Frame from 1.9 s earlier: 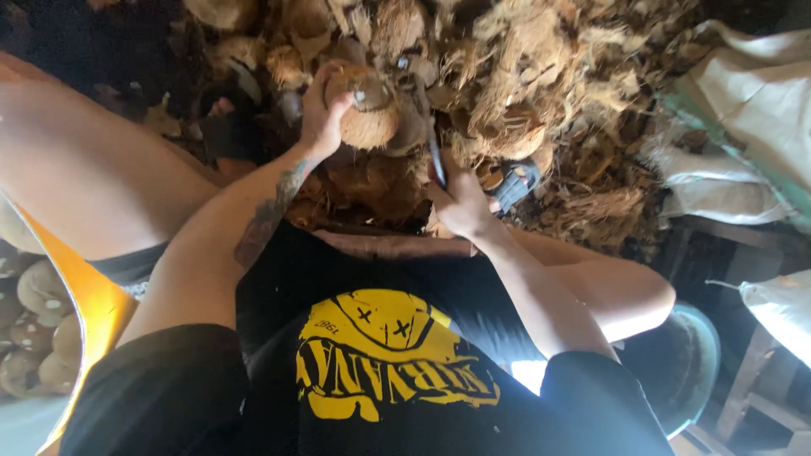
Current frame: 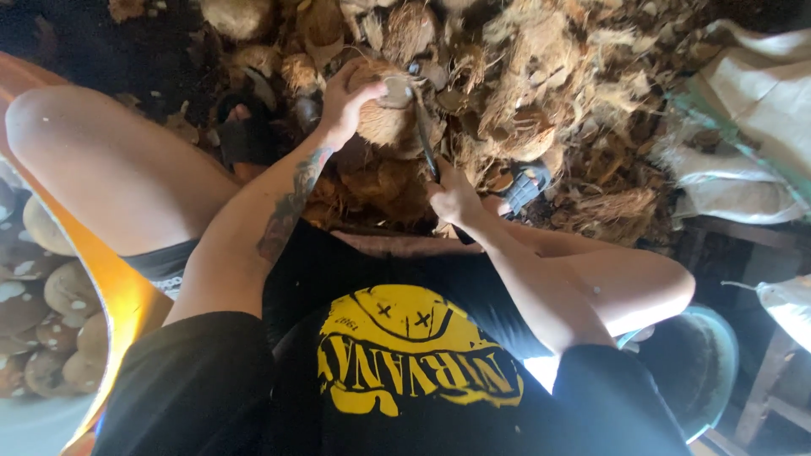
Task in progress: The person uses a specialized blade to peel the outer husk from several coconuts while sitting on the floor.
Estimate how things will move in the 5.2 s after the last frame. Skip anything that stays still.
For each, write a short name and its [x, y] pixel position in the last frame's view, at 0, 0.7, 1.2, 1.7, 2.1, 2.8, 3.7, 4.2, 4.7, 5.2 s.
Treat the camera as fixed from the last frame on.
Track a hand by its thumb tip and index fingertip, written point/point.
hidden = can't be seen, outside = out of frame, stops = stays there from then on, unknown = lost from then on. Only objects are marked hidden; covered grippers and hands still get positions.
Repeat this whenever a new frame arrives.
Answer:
curved machete with pink handle: [427, 146] [473, 131] [443, 87] [424, 86] [464, 102] [462, 98] [448, 144] [449, 151] [500, 207] [462, 140]
left hand: [381, 89]/[376, 66] [380, 87]/[377, 64] [392, 116]/[391, 65] [393, 127]/[393, 76] [398, 114]/[394, 67] [384, 79]/[378, 68] [383, 80]/[372, 62] [379, 72]/[373, 60] [373, 74]/[362, 65] [379, 84]/[365, 66]
right hand: [430, 185]/[426, 174] [451, 156]/[460, 157] [407, 121]/[438, 87] [434, 115]/[443, 125] [459, 130]/[457, 137] [439, 119]/[459, 93] [447, 155]/[433, 168] [435, 175]/[433, 161] [444, 190]/[446, 186] [441, 177]/[438, 178]

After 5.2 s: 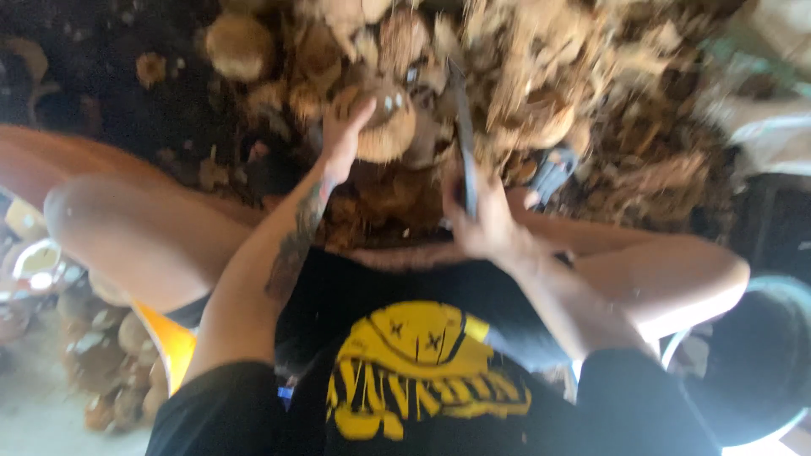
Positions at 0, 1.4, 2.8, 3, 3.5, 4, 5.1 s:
brown coconut: [380, 123] [379, 119] [372, 122] [364, 121] [367, 127] [362, 121] [370, 123]
curved machete with pink handle: [465, 146] [433, 168] [423, 157] [424, 155] [408, 155] [441, 148] [423, 160]
left hand: [376, 103]/[363, 87] [382, 93]/[381, 89] [356, 100]/[345, 101] [353, 99]/[348, 94] [358, 94]/[359, 94] [353, 94]/[355, 90] [365, 98]/[368, 83]
right hand: [449, 186]/[445, 187] [418, 210]/[430, 200] [423, 187]/[422, 192] [424, 184]/[424, 190] [425, 191]/[414, 178] [431, 158]/[437, 156] [425, 184]/[426, 184]

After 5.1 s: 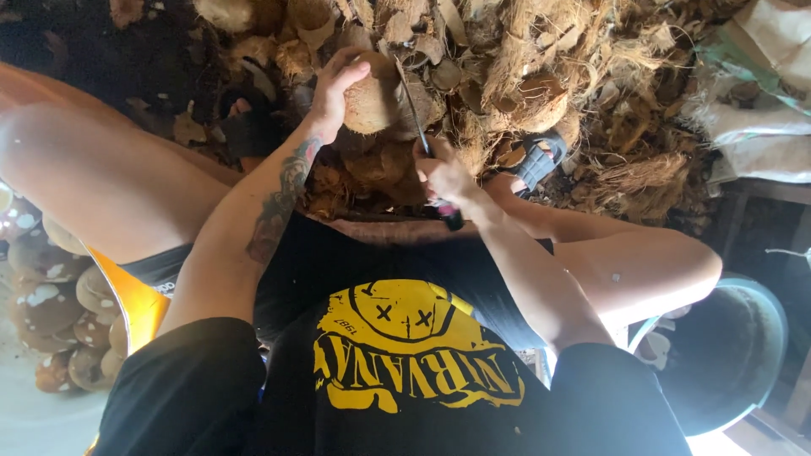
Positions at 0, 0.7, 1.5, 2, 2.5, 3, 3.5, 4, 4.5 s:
brown coconut: [369, 94] [369, 93] [370, 95] [365, 85] [356, 94] [362, 98] [362, 98] [353, 101] [360, 89]
curved machete with pink handle: [422, 137] [416, 125] [460, 99] [429, 125] [432, 123] [446, 134] [452, 144] [404, 135] [425, 121]
left hand: [366, 66]/[370, 50] [357, 62]/[357, 61] [352, 67]/[355, 60] [351, 64]/[362, 58] [355, 78]/[353, 61] [362, 91]/[358, 66] [354, 88]/[360, 66] [354, 90]/[357, 67] [357, 84]/[346, 55]
right hand: [422, 163]/[423, 163] [423, 164]/[417, 151] [423, 145]/[424, 141] [425, 153]/[420, 157] [431, 160]/[424, 159] [435, 159]/[434, 158] [434, 169]/[438, 177] [419, 172]/[410, 165] [413, 160]/[413, 160]

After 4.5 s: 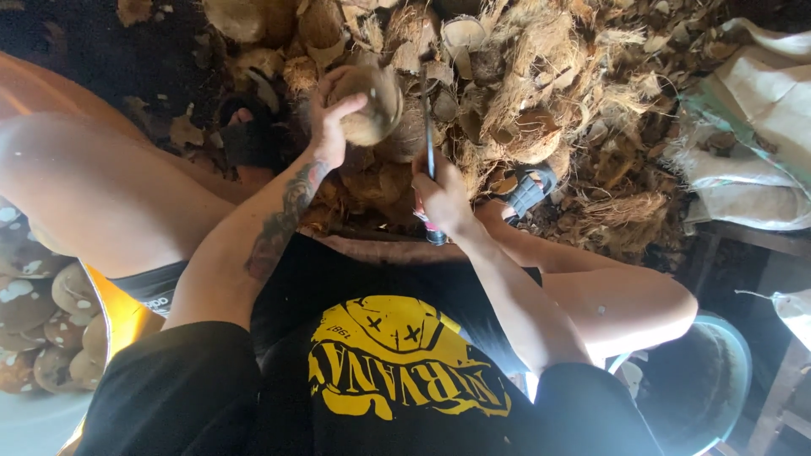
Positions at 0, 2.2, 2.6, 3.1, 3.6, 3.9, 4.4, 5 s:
curved machete with pink handle: [430, 142] [423, 156] [478, 147] [412, 143] [432, 135] [491, 121] [451, 158] [418, 158]
left hand: [365, 101]/[356, 72] [352, 42]/[344, 90] [349, 55]/[339, 91] [370, 62]/[367, 87] [358, 57]/[366, 62] [351, 56]/[337, 92] [356, 53]/[357, 88] [359, 60]/[337, 94]
right hand: [415, 178]/[415, 179] [420, 180]/[417, 164] [432, 181]/[429, 186] [413, 181]/[414, 180] [417, 156]/[421, 164] [441, 162]/[457, 158] [442, 164]/[438, 169] [418, 183]/[415, 185]

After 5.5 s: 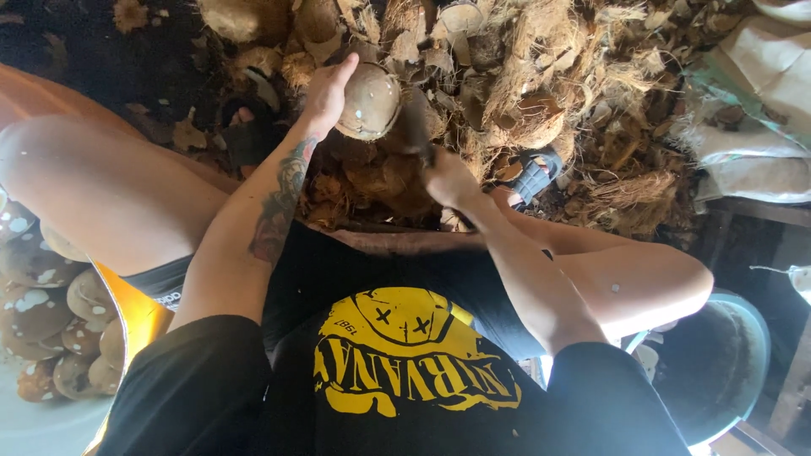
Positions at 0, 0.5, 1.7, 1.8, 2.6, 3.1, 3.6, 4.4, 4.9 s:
curved machete with pink handle: [421, 137] [432, 161] [422, 120] [416, 117] [427, 125] [403, 127] [404, 129] [509, 139] [468, 125]
left hand: [356, 56]/[332, 90] [357, 56]/[331, 90] [340, 56]/[348, 72] [337, 60]/[345, 63] [365, 56]/[364, 55] [363, 65]/[362, 54] [371, 62]/[367, 52] [361, 58]/[357, 55] [383, 81]/[374, 57]
right hand: [433, 175]/[424, 166] [430, 181]/[420, 177] [408, 159]/[410, 159] [404, 153]/[398, 144] [415, 155]/[413, 159] [416, 164]/[410, 141] [397, 165]/[395, 156] [440, 155]/[443, 148] [443, 154]/[444, 153]

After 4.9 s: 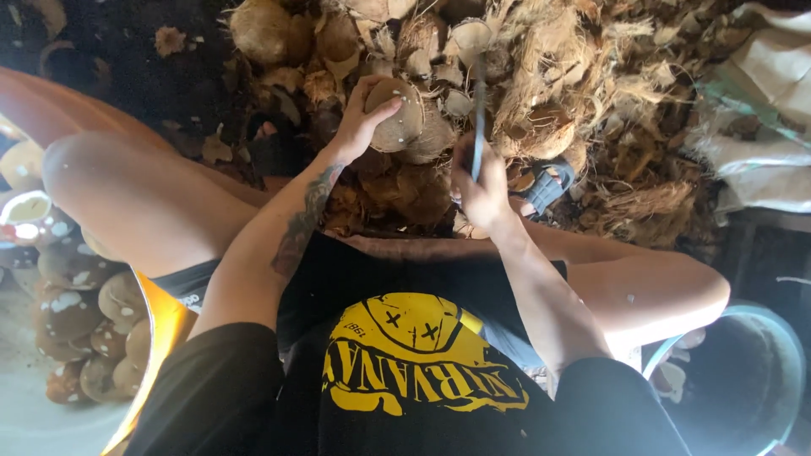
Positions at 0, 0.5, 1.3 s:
curved machete with pink handle: [478, 142] [451, 153] [437, 150]
left hand: [397, 102]/[388, 82] [398, 113]/[391, 81] [408, 123]/[399, 83]
right hand: [454, 170]/[455, 168] [460, 189]/[452, 188] [428, 196]/[430, 185]

